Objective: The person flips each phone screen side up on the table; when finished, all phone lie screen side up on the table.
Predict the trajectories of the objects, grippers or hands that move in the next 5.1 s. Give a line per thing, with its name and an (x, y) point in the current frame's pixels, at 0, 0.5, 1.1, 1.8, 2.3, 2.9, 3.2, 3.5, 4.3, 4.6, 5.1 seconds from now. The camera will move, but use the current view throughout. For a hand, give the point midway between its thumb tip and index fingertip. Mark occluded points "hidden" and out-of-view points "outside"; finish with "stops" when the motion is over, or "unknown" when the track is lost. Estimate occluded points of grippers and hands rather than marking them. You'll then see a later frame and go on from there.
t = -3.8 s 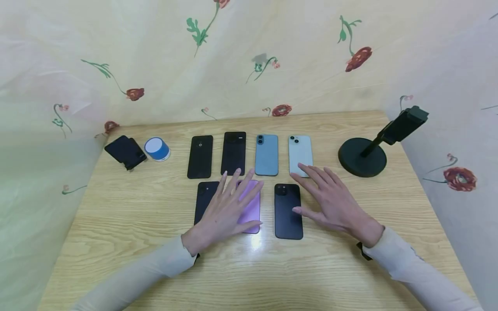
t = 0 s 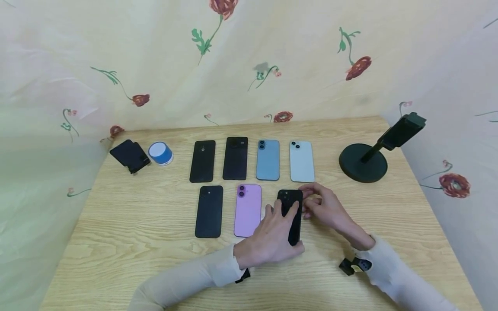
left hand: (308, 222) (305, 217) (298, 212) (288, 208) (286, 210) (286, 213) (285, 212) (282, 213) (261, 217) (261, 220) (264, 223)
right hand: (310, 194) (305, 195) (301, 199) (301, 199) (304, 199) (304, 200) (305, 198) (302, 195) (274, 193) (269, 191) (267, 192)

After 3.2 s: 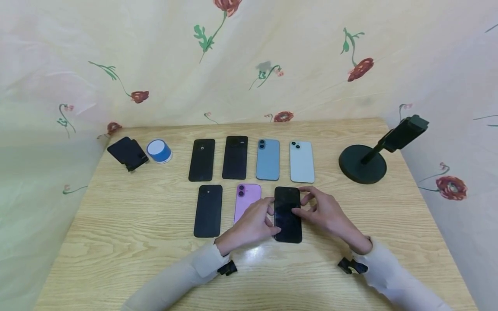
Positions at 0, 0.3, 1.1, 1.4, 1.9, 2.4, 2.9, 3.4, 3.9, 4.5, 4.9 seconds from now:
left hand: (285, 213) (283, 213) (261, 217) (261, 220) (264, 223) (266, 221) (266, 220) (266, 220) (265, 218) (262, 215) (260, 212)
right hand: (305, 199) (302, 196) (274, 193) (269, 191) (267, 192) (266, 193) (266, 193) (266, 192) (270, 188) (266, 194) (263, 199)

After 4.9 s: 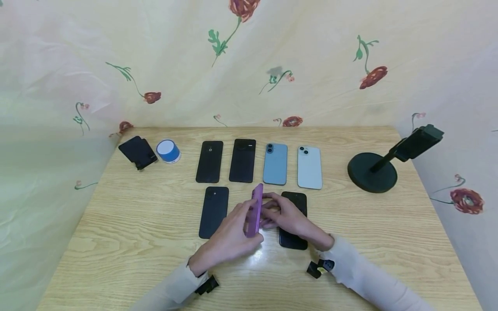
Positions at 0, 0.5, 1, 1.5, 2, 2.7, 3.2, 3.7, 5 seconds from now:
left hand: (267, 216) (261, 213) (255, 208) (252, 210) (251, 213) (251, 214) (252, 214) (248, 213) (228, 218)
right hand: (269, 203) (270, 205) (270, 205) (272, 207) (272, 208) (273, 209) (270, 206) (254, 201) (235, 191)

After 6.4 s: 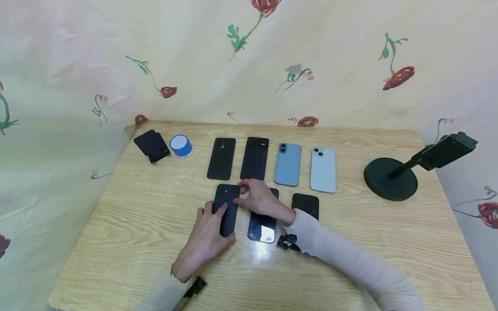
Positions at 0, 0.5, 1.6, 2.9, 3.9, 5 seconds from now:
left hand: (239, 220) (240, 219) (238, 213) (228, 202) (222, 207) (224, 206)

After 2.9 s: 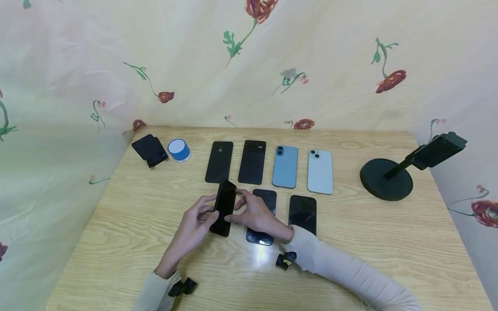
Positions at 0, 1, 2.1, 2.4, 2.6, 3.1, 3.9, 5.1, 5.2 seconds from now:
left hand: (226, 204) (220, 209) (222, 209) (224, 204) (223, 198) (225, 181) (230, 168) (234, 167) (234, 167)
right hand: (239, 203) (240, 203) (241, 202) (243, 198) (244, 193) (244, 177) (243, 154) (239, 149) (239, 149)

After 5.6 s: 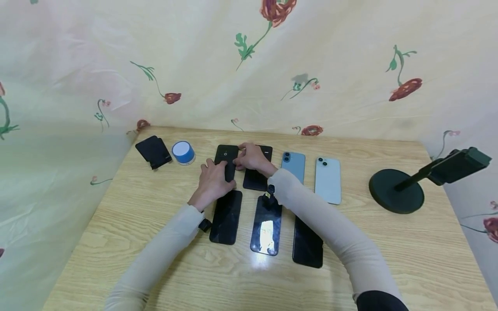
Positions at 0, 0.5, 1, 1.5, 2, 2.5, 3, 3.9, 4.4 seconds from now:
left hand: (238, 172) (238, 171) (237, 168) (238, 164) (236, 162) (231, 160) (226, 160) (219, 165) (220, 166)
right hand: (244, 154) (245, 153) (246, 150) (244, 152) (241, 157) (239, 159) (238, 161) (239, 165) (239, 165)

